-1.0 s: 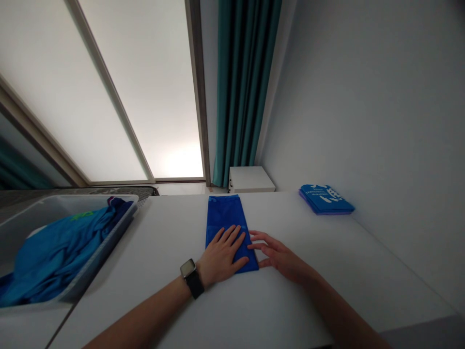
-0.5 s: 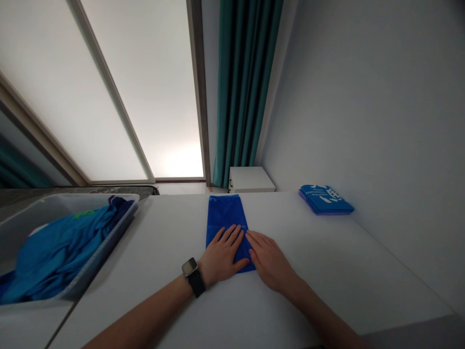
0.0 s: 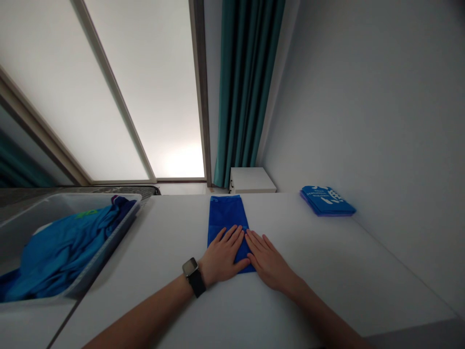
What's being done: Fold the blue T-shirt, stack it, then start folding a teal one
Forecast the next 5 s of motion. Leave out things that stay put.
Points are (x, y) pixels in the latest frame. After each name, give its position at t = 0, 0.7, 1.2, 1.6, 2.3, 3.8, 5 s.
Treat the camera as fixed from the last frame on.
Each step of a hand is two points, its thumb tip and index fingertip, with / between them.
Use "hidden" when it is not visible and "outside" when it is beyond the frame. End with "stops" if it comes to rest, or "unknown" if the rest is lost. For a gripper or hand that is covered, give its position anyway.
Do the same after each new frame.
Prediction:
royal blue T-shirt with white and yellow-green lettering: (231, 231) (230, 232) (227, 233) (227, 233) (228, 233) (229, 233) (224, 250)
left hand: (250, 261)/(247, 233) (191, 250)/(194, 260) (198, 249)/(201, 260) (199, 243)/(204, 254) (208, 261)/(213, 270) (212, 269)/(220, 244) (223, 279)/(225, 250)
right hand: (248, 254)/(243, 236) (213, 241)/(207, 227) (211, 242)/(207, 229) (212, 240)/(207, 229) (212, 241)/(207, 229) (225, 235)/(221, 218) (223, 270)/(221, 245)

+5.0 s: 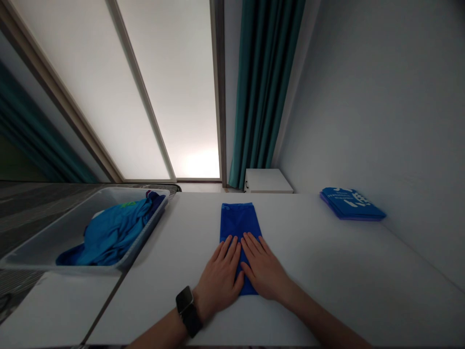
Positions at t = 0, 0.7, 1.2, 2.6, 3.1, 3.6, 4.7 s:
left hand: (242, 269)/(244, 243) (201, 256)/(206, 235) (241, 276)/(245, 250) (221, 236)/(226, 237) (224, 239)/(228, 237) (223, 239)/(227, 239) (231, 267)/(237, 242)
right hand: (242, 261)/(240, 239) (267, 244)/(265, 226) (242, 263)/(240, 242) (256, 239)/(250, 238) (257, 238)/(251, 235) (259, 239)/(252, 236) (233, 265)/(230, 242)

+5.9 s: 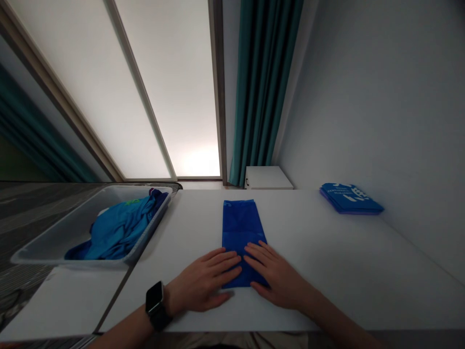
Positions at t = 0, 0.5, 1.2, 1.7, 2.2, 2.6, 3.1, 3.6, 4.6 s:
left hand: (229, 293)/(244, 268) (237, 292)/(247, 283) (237, 269)/(241, 259) (236, 273)/(238, 246) (240, 278)/(239, 247) (239, 279)/(239, 247) (219, 239)/(227, 227) (221, 230)/(228, 230) (220, 230)/(228, 230)
right hand: (253, 280)/(243, 258) (261, 287)/(255, 286) (249, 260)/(242, 243) (239, 262)/(243, 238) (238, 263)/(244, 239) (241, 263)/(245, 238) (241, 263)/(246, 238) (253, 249)/(255, 230) (261, 234)/(261, 238)

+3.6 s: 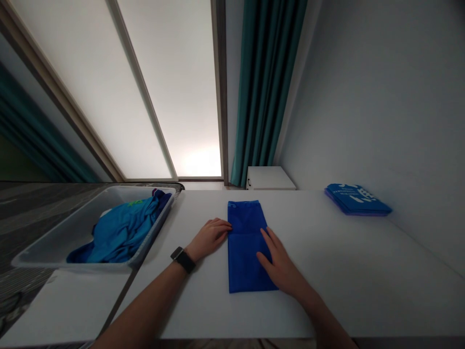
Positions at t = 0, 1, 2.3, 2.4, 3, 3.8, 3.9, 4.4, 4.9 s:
royal blue T-shirt with white and yellow-green lettering: (249, 242) (251, 243) (250, 243) (250, 242) (250, 242) (251, 240) (251, 241) (252, 261) (250, 251)
left hand: (227, 232)/(233, 232) (225, 232)/(233, 232) (239, 265)/(241, 266) (245, 294)/(245, 288) (248, 292)/(250, 290) (248, 283)/(248, 281) (247, 283)/(248, 281) (244, 305)/(248, 302) (239, 243)/(237, 246)
right hand: (260, 252)/(260, 232) (267, 236)/(267, 240) (266, 260)/(264, 262) (268, 281)/(268, 283) (273, 286)/(269, 284) (270, 277)/(265, 280) (270, 277)/(266, 280) (278, 300)/(275, 302) (263, 243)/(260, 245)

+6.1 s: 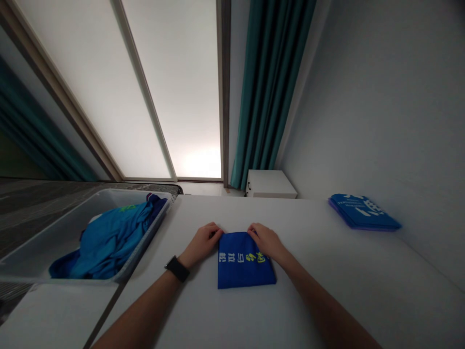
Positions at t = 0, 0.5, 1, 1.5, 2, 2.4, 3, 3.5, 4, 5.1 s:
royal blue T-shirt with white and yellow-green lettering: (245, 259) (244, 261) (244, 263) (244, 263) (242, 262) (242, 262) (257, 249) (264, 245) (263, 246) (272, 244)
left hand: (225, 230)/(222, 242) (222, 232)/(224, 237) (225, 239)/(225, 242) (223, 237)/(222, 242) (222, 235)/(221, 241) (219, 235)/(219, 240) (230, 261)/(233, 263) (225, 241)/(231, 240) (237, 220)/(239, 225) (234, 253)/(243, 251)
right hand: (250, 232)/(248, 235) (251, 233)/(250, 236) (248, 234)/(249, 238) (249, 232)/(249, 238) (249, 232)/(249, 237) (254, 229)/(251, 227) (257, 240)/(245, 237) (240, 250)/(240, 229) (253, 264)/(247, 251) (265, 266)/(263, 264)

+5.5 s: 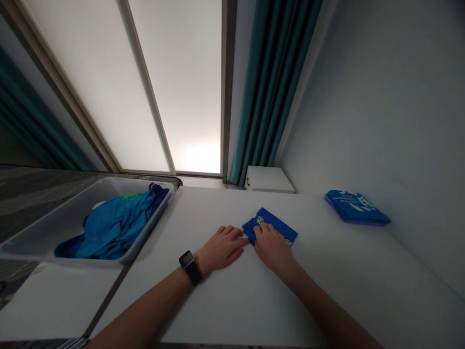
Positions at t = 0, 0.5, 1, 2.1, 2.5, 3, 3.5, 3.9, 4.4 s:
royal blue T-shirt with white and yellow-green lettering: (270, 233) (270, 233) (271, 234) (271, 232) (270, 233) (265, 236) (264, 235) stops
left hand: (243, 250)/(251, 243) (244, 252)/(253, 243) (244, 238)/(251, 227) (254, 266)/(261, 248) (254, 264)/(260, 247) (238, 239)/(247, 235) (257, 242)/(260, 223) (254, 245)/(255, 223) (270, 245)/(260, 219)
right hand: (261, 239)/(256, 234) (261, 242)/(256, 234) (269, 242)/(256, 229) (272, 249)/(264, 239) (267, 250)/(261, 240) (257, 272)/(249, 245) (274, 227)/(267, 215) (262, 233)/(259, 218) (264, 225)/(256, 215)

